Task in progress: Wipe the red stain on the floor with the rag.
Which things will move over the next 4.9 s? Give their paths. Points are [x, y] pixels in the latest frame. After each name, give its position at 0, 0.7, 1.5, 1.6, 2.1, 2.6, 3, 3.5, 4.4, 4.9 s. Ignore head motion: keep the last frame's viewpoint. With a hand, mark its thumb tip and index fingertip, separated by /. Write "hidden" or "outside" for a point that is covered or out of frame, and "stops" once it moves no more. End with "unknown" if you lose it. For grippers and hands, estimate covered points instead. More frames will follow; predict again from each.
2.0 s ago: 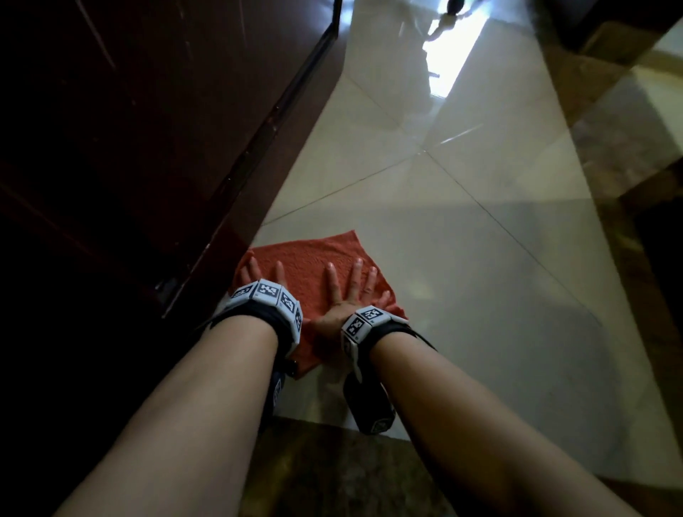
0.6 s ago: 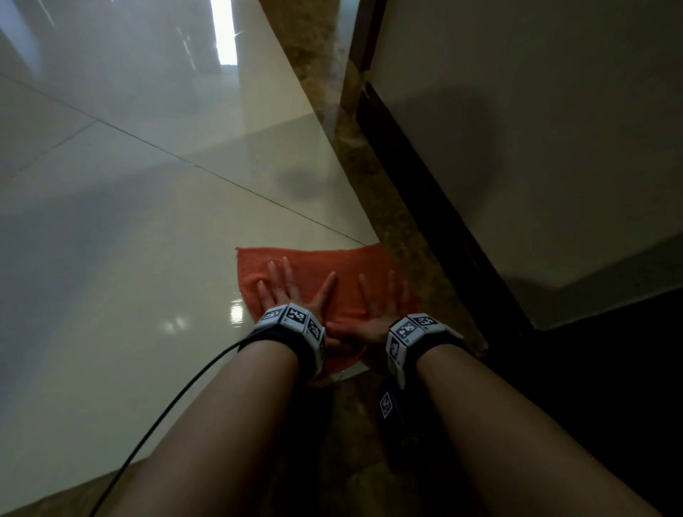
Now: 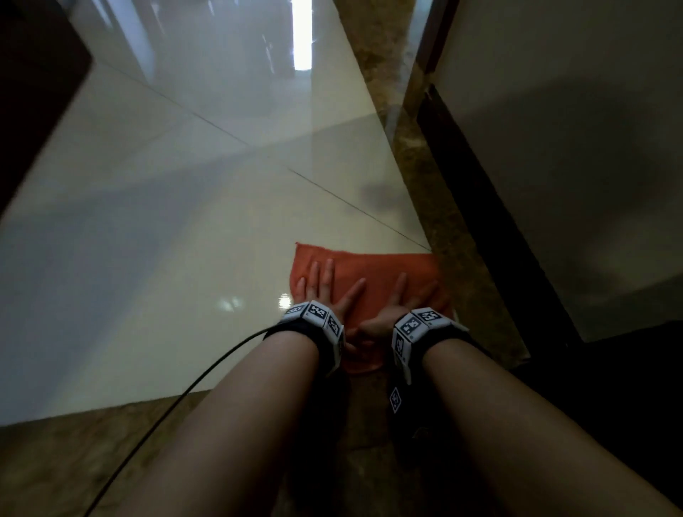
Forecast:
orange-red rag: [368, 298] [166, 350] outside outside [47, 466] [145, 433] [289, 427] [462, 452] [435, 431] [268, 472]
left hand: [358, 342]/[360, 278] [146, 418]/[114, 335] outside outside [39, 510]/[19, 421] [159, 492]/[167, 390] [311, 482]/[309, 392] [465, 503]/[475, 426] [445, 480]/[435, 399] outside/[244, 437]
right hand: [344, 330]/[406, 272] [131, 396]/[202, 297] outside outside outside/[113, 412] [132, 504]/[162, 392] [307, 471]/[327, 401] [465, 501]/[500, 438] [441, 439]/[463, 398] [260, 481]/[283, 417]

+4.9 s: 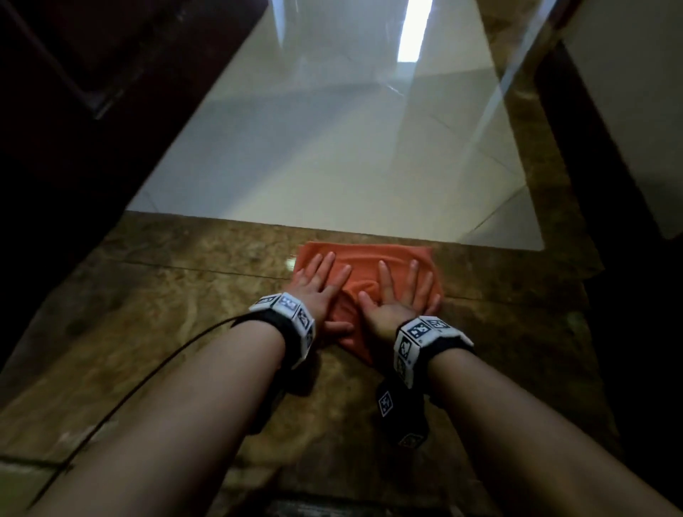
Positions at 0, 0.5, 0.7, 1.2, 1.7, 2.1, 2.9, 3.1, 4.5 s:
orange-red rag: [363, 293] [222, 295] [155, 303] [115, 327] [139, 344] [256, 344] [293, 372] [305, 373] [403, 355]
left hand: [349, 329]/[349, 266] [207, 333]/[203, 271] [146, 343]/[136, 282] [90, 378]/[88, 302] [144, 403]/[124, 312] [255, 400]/[251, 302] [279, 442]/[290, 326] [299, 439]/[297, 324] [389, 403]/[398, 317]
right hand: [358, 294]/[381, 260] [216, 299]/[243, 259] [148, 311]/[174, 270] [89, 348]/[127, 291] [120, 388]/[165, 306] [237, 384]/[287, 311] [273, 431]/[328, 338] [292, 429]/[340, 346] [381, 378]/[445, 333]

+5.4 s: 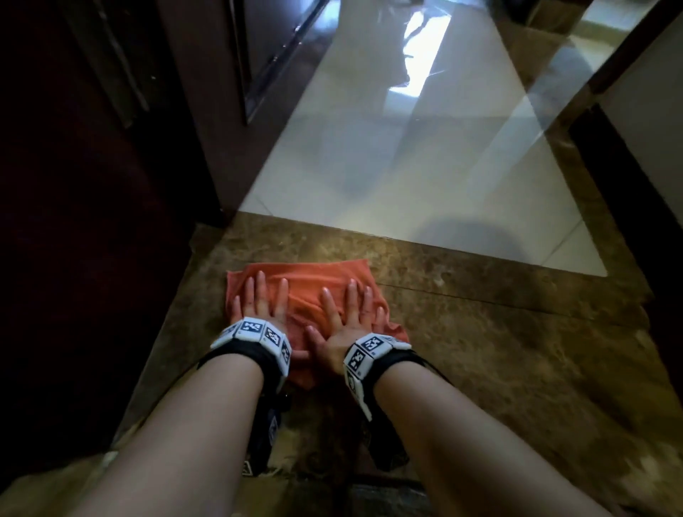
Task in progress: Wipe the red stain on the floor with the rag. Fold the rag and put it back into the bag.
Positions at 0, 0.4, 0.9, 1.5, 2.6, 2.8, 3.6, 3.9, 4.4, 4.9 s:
orange-red rag: [305, 311] [281, 304] [469, 305] [465, 337] [446, 280] [460, 287] [369, 331] [461, 347] [522, 340] [574, 359]
left hand: [313, 349]/[279, 276] [291, 342]/[248, 278] [472, 333]/[455, 278] [436, 287]/[439, 280] [455, 263]/[419, 228] [477, 282]/[416, 235] [363, 290]/[359, 289] [392, 293]/[378, 292] [535, 362]/[518, 319] [589, 348]/[576, 358]
right hand: [307, 328]/[324, 289] [284, 329]/[293, 285] [467, 321]/[488, 291] [482, 310]/[472, 307] [455, 281]/[433, 232] [459, 280]/[451, 250] [363, 337]/[358, 319] [457, 324]/[454, 321] [518, 339]/[520, 343] [586, 331]/[566, 343]

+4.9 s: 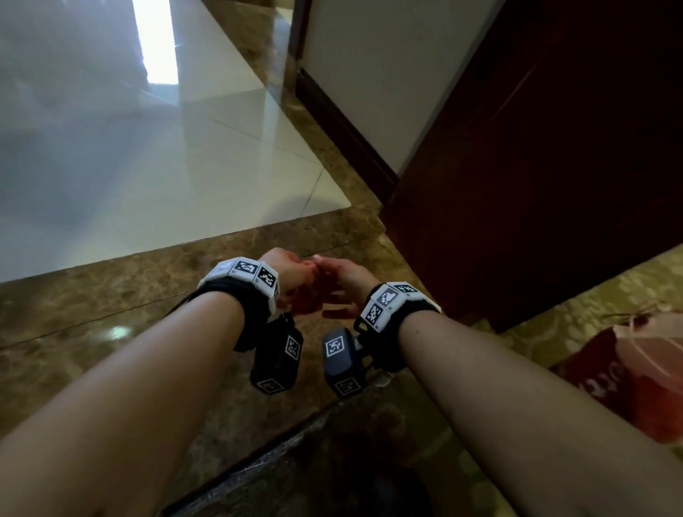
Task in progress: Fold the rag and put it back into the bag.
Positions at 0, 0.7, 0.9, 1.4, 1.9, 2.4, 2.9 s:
orange-red rag: [312, 286] [502, 318] [542, 312] outside [673, 347] hidden hidden
red paper bag: [632, 378] [632, 378] [632, 378] [632, 378] [666, 412] outside outside
left hand: [316, 273]/[312, 285] [502, 315]/[508, 298] [534, 304]/[554, 295] [648, 307]/[662, 317] [638, 342]/[605, 336] [660, 340]/[630, 334] [531, 284]/[520, 290]
right hand: [309, 261]/[305, 276] [512, 295]/[499, 297] [550, 287]/[555, 289] outside outside outside/[667, 354] [583, 286]/[585, 300]

